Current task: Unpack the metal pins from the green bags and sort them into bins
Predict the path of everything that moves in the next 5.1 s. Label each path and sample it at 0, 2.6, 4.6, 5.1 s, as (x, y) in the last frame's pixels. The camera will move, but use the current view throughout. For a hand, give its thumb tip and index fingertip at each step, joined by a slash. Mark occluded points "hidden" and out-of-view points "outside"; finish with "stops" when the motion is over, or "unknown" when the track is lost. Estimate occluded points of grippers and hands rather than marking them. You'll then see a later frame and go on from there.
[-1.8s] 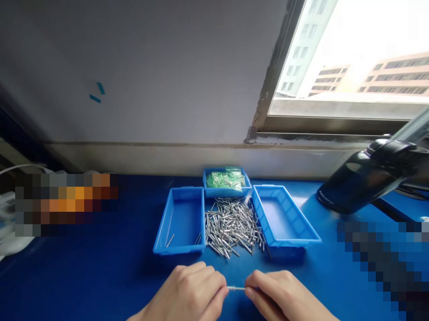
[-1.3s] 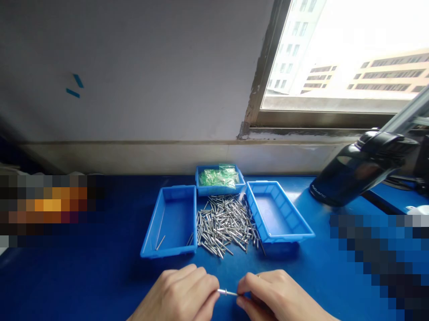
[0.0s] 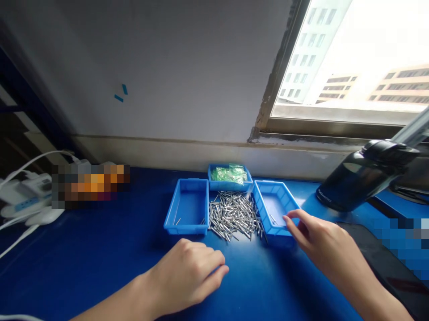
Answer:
left hand: (223, 266)/(218, 272) outside/(244, 311) unknown

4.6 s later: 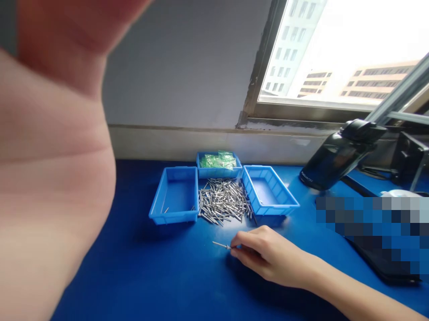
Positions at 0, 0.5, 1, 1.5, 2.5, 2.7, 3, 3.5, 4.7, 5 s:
silver metal pin: (223, 245) (223, 247) (222, 246) (226, 244) (225, 233) (223, 233) (221, 244) (225, 232) (225, 235) (228, 240)
right hand: (237, 254)/(235, 256) (237, 254)/(235, 256) (237, 255)/(237, 258) (239, 252)/(236, 255) (230, 237)/(231, 247) (225, 238)/(228, 249) (227, 245)/(235, 256) (235, 233)/(234, 240) (235, 241)/(230, 240) (234, 243)/(235, 249)

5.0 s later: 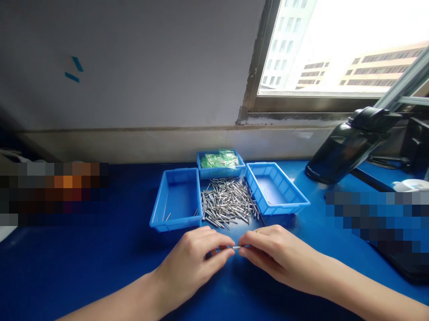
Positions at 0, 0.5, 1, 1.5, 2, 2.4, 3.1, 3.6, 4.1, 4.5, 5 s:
silver metal pin: (236, 248) (234, 237) (236, 235) (235, 240) (233, 260) (235, 247) (232, 241) (234, 241) (233, 250) (230, 269) (234, 250)
left hand: (230, 251)/(236, 250) (220, 243)/(224, 250) (222, 241)/(224, 249) (226, 246)/(232, 244) (225, 267)/(233, 266) (223, 252)/(225, 255) (219, 245)/(223, 249) (223, 244)/(222, 258) (228, 257)/(239, 253) (226, 265)/(232, 268) (230, 253)/(228, 259)
right hand: (243, 251)/(245, 256) (250, 239)/(245, 243) (249, 239)/(248, 244) (248, 247)/(248, 258) (241, 261)/(241, 269) (245, 255)/(241, 256) (249, 245)/(245, 250) (247, 243)/(256, 256) (249, 247)/(247, 262) (244, 256)/(240, 259) (243, 255)/(244, 259)

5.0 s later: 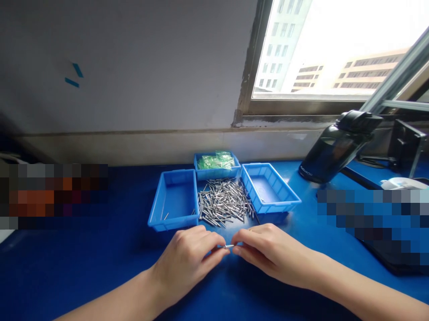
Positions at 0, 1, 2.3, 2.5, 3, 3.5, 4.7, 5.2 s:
silver metal pin: (229, 246) (229, 237) (233, 229) (253, 195) (264, 196) (275, 198) hidden hidden
silver metal pin: hidden hidden hidden hidden (212, 224) (211, 232) (232, 249) (231, 249)
left hand: (225, 249)/(224, 255) (215, 240)/(213, 256) (213, 240)/(208, 250) (207, 237)/(211, 228) (206, 236)/(210, 216) (207, 236)/(209, 235) (223, 254)/(231, 256) (224, 253)/(230, 254)
right hand: (237, 251)/(239, 255) (242, 238)/(244, 247) (246, 233)/(247, 238) (261, 204)/(262, 206) (263, 202)/(260, 199) (245, 247)/(238, 248) (240, 253)/(237, 254) (241, 251)/(239, 255)

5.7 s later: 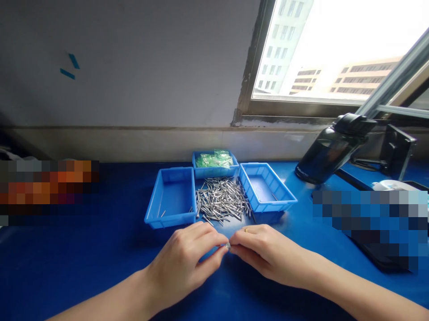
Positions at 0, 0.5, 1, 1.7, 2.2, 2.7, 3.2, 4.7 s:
left hand: (222, 249)/(229, 249) (217, 247)/(222, 251) (221, 251)/(227, 254) (223, 250)/(227, 253) (218, 246)/(225, 246) (222, 253)/(229, 244) (226, 252)/(228, 252) (227, 258)/(236, 252)
right hand: (235, 248)/(237, 256) (236, 249)/(233, 247) (235, 254)/(233, 251) (236, 247)/(233, 250) (236, 248)/(233, 248) (237, 248)/(234, 252) (235, 254)/(232, 256) (238, 251)/(236, 256)

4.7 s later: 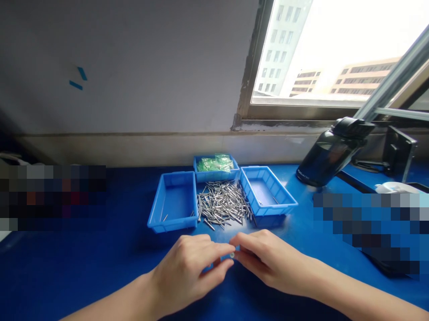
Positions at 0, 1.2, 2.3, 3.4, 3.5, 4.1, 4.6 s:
silver metal pin: (232, 254) hidden (184, 216) stops
silver metal pin: hidden hidden (216, 240) (227, 247) stops
left hand: (227, 264)/(236, 257) (195, 227)/(200, 216) (214, 255)/(214, 256) (220, 251)/(222, 256) stops
right hand: (238, 256)/(236, 262) (240, 246)/(227, 234) (240, 249)/(228, 241) (238, 251)/(233, 250) (237, 252)/(232, 250) (235, 260)/(229, 254) (236, 252)/(237, 258)

